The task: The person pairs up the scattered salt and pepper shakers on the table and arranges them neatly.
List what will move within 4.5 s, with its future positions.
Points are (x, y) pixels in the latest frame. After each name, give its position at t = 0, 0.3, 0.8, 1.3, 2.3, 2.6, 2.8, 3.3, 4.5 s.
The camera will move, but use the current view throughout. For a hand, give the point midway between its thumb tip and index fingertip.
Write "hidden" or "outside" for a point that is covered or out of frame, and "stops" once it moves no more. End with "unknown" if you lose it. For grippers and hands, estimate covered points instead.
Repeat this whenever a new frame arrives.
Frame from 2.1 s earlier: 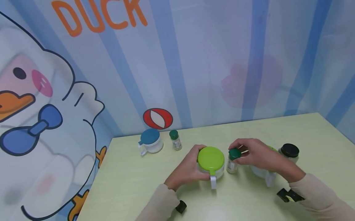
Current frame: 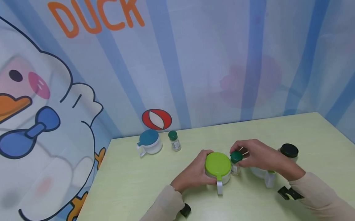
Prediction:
left hand: (213, 162) (213, 161) (214, 161) (214, 161) (213, 159) (206, 159) (198, 156) (181, 150) (153, 137)
right hand: (228, 155) (228, 155) (228, 155) (229, 155) (228, 155) (226, 153) (224, 150) (211, 144) (178, 133)

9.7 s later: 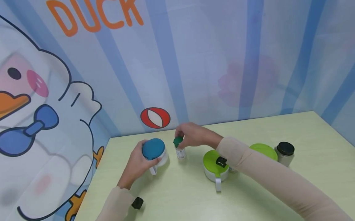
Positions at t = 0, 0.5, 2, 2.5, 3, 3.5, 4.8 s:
white seasoning pot with blue lid: (155, 153) (158, 156) (166, 169) (168, 171) (172, 171) (175, 171) (175, 171)
small shaker with dark green cap: (180, 149) (181, 152) (189, 163) (190, 167) stops
left hand: (156, 146) (159, 149) (166, 160) (168, 162) (171, 163) (174, 163) (175, 163)
right hand: (177, 142) (178, 146) (185, 155) (185, 159) (187, 159) stops

